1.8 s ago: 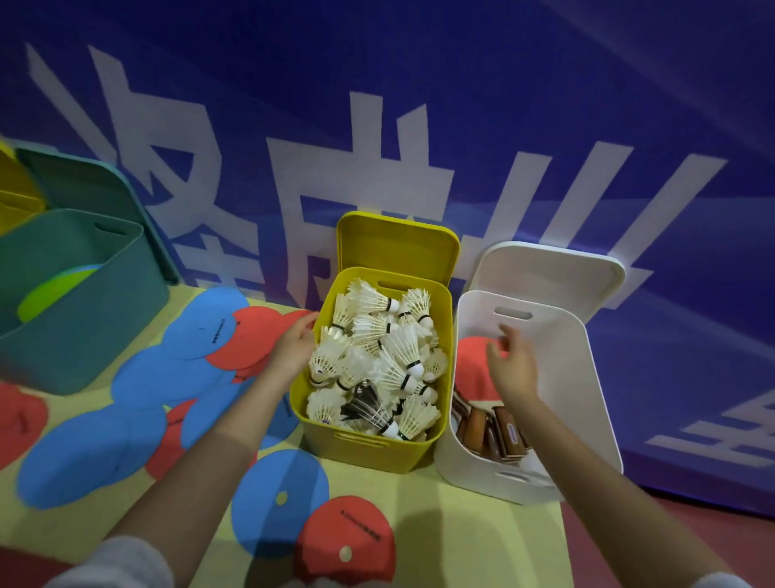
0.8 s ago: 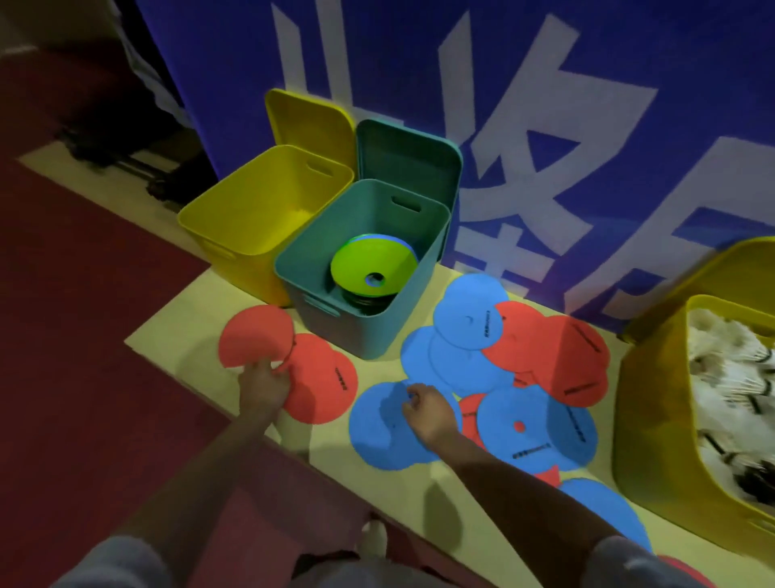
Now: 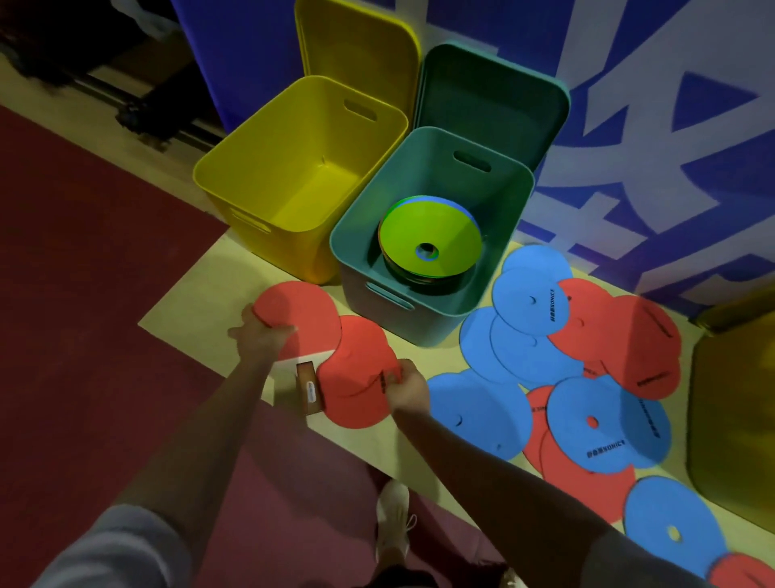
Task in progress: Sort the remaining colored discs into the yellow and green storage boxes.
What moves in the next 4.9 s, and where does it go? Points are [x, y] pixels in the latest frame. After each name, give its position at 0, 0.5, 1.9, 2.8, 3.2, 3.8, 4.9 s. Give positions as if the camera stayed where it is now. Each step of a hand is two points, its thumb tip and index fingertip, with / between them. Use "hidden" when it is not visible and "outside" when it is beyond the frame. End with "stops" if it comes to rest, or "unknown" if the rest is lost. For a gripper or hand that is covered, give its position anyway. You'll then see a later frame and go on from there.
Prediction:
red table tennis racket: [298, 327] [390, 390] outside outside outside hidden hidden
red flat disc: [360, 381] [489, 399] outside outside [533, 361] [531, 354] [311, 159]
blue flat disc: [593, 422] [593, 422] [593, 422] [593, 422] [592, 422] [609, 408] [396, 142]
left hand: [295, 329]/[251, 311] [367, 364]/[356, 333] outside outside [492, 347]/[487, 317] [484, 331]/[470, 296] [299, 156]/[304, 148]
right hand: [389, 364]/[387, 372] [537, 384]/[526, 363] outside outside [612, 410]/[635, 405] [644, 394]/[643, 373] [434, 138]/[447, 118]

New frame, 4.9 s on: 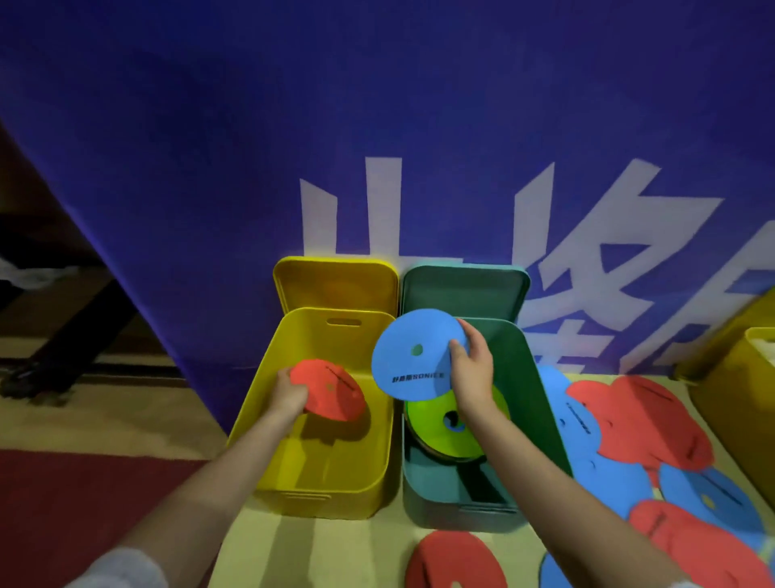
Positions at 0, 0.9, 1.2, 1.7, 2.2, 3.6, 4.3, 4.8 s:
red flat disc: [327, 389] [336, 449] hidden hidden hidden hidden hidden hidden
blue flat disc: [418, 353] [322, 403] [325, 425] [330, 434] stops
red flat disc: [455, 566] [455, 566] [455, 566] [455, 566] [455, 566] outside [480, 429] [323, 386]
blue flat disc: [555, 572] [555, 572] [555, 572] [555, 572] [555, 572] outside [600, 400] [406, 379]
left hand: [305, 386]/[303, 374] [262, 372]/[260, 354] [258, 374]/[259, 357] [358, 408]/[373, 392] [457, 583]/[461, 561] outside/[465, 566] [447, 402]/[444, 370] [302, 373]/[306, 346]
right hand: [455, 342]/[455, 322] [342, 386]/[342, 372] [342, 413]/[363, 384] [452, 350]/[454, 324] [643, 519]/[635, 499] outside/[620, 577] [648, 388]/[634, 356] [444, 369]/[443, 344]

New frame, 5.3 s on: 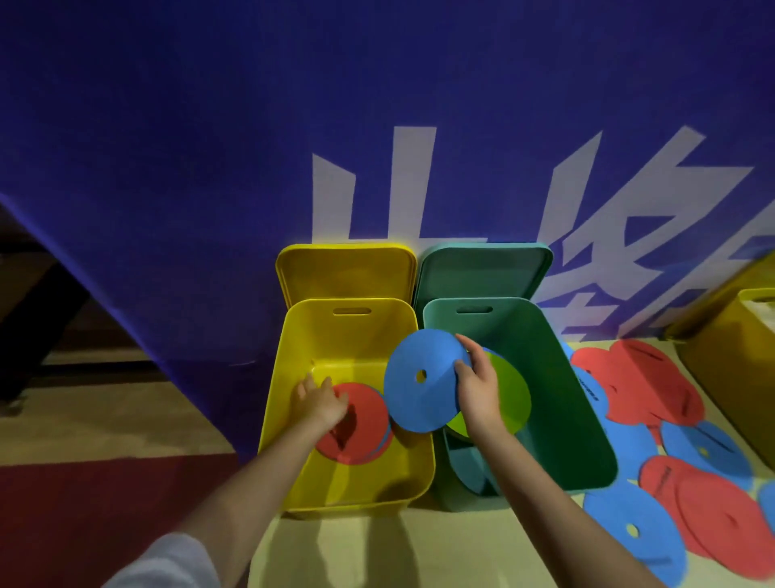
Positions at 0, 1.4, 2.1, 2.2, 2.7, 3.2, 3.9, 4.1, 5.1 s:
blue flat disc: [424, 379] [352, 424] [352, 424] [352, 424] [352, 424] [352, 424] [352, 424] [352, 424] hidden
blue flat disc: [633, 531] [633, 531] [633, 531] [633, 531] [633, 531] [663, 536] [706, 433] [635, 413] [349, 409]
red flat disc: [730, 521] [730, 521] [730, 521] [730, 521] [730, 521] [736, 532] [711, 403] [652, 382] [443, 369]
left hand: [344, 391]/[327, 378] [357, 363]/[363, 346] [695, 473]/[696, 462] [662, 478]/[664, 470] [633, 529]/[594, 484] [624, 514]/[594, 477] [625, 397]/[634, 365] [546, 372]/[554, 337] [317, 397]/[328, 376]
right hand: [458, 363]/[453, 339] [425, 361]/[414, 349] [708, 461]/[698, 451] [706, 482]/[715, 460] [713, 530]/[725, 472] [731, 507]/[734, 493] [736, 375]/[727, 354] [681, 353]/[677, 330] [478, 347]/[478, 328]

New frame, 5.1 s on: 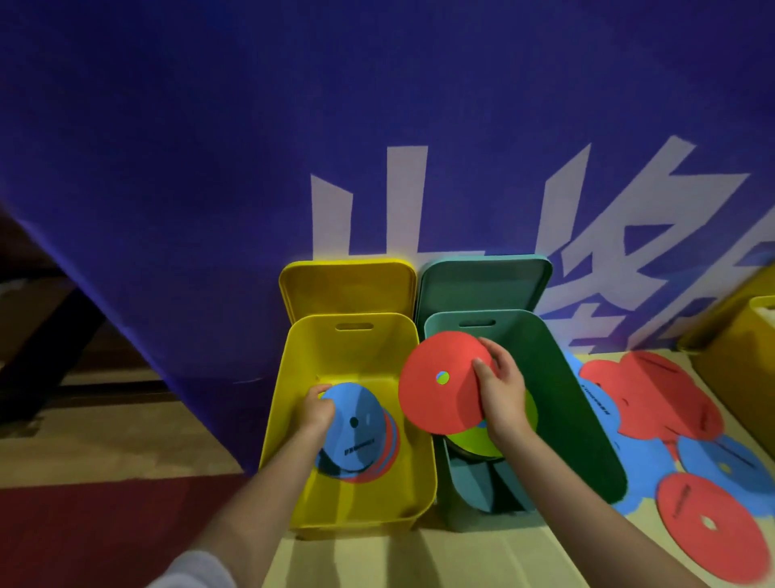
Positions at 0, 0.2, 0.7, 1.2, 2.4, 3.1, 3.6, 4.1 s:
blue flat disc: [352, 424] [353, 429] [323, 450] [323, 450] hidden hidden hidden hidden
red flat disc: [443, 382] [437, 385] [369, 384] [346, 420] [364, 431] stops
red flat disc: [711, 525] [711, 525] [711, 525] [711, 525] [711, 525] [711, 533] [691, 444] [691, 454]
blue flat disc: [601, 406] [601, 406] [601, 406] [601, 406] [601, 406] [601, 406] [580, 407] [611, 428]
left hand: [321, 413]/[332, 391] [322, 415]/[329, 395] [295, 369]/[289, 344] [276, 394]/[271, 365] [652, 404]/[668, 395] [598, 419]/[579, 405] [592, 406]/[549, 375] [614, 423]/[575, 392]
right hand: [479, 359]/[478, 340] [466, 363]/[466, 345] [388, 350]/[383, 331] [364, 405]/[370, 391] [711, 433]/[695, 424] [717, 508]/[703, 498] [701, 427]/[691, 418] [702, 444]/[699, 423]

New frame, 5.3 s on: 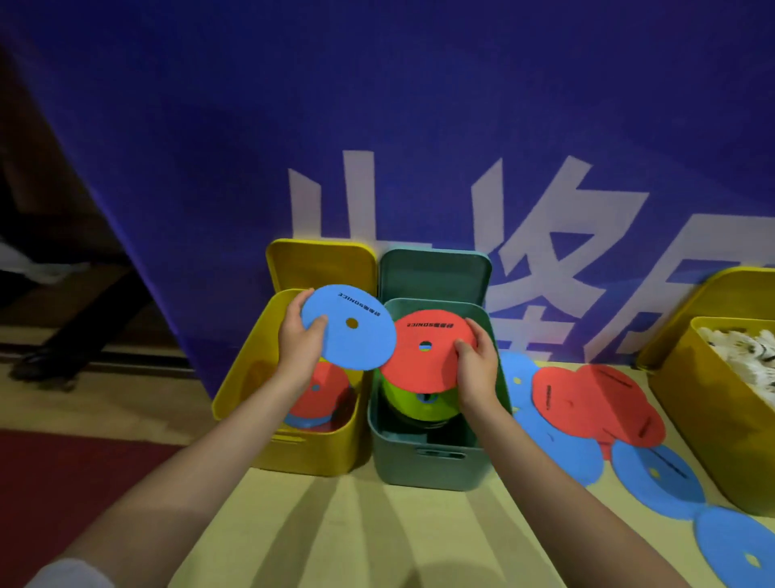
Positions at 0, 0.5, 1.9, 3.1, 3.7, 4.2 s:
red flat disc: [427, 349] [367, 352] [305, 384] [316, 387] stops
blue flat disc: [349, 326] [297, 363] [291, 425] hidden hidden hidden
left hand: [321, 316]/[312, 292] [275, 350]/[276, 332] [256, 340]/[257, 318] [568, 385]/[574, 368] [540, 429]/[511, 407] [535, 430]/[518, 401]
right hand: [460, 343]/[463, 320] [402, 347]/[408, 327] [328, 384]/[344, 369] [644, 427]/[639, 421] [571, 399]/[586, 381] [566, 403]/[581, 382]

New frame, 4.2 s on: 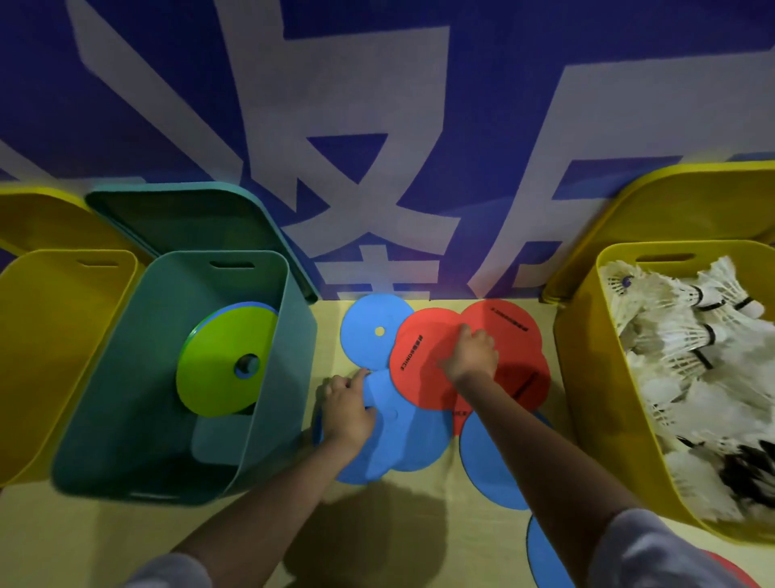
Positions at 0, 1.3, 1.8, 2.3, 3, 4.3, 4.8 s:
blue flat disc: [383, 418] outside outside [110, 370] [40, 405] hidden hidden
red flat disc: [434, 359] [142, 342] [113, 355] [110, 357] [25, 347] [101, 371] [101, 371]
left hand: [374, 405]/[365, 366] outside outside [87, 366]/[92, 351] outside [160, 417]/[180, 391] [363, 440]/[354, 407]
right hand: [433, 361]/[464, 328] [202, 339]/[220, 309] [157, 356]/[177, 334] [157, 353]/[180, 332] [60, 322]/[77, 302] [307, 438]/[313, 411] [580, 549]/[611, 533]

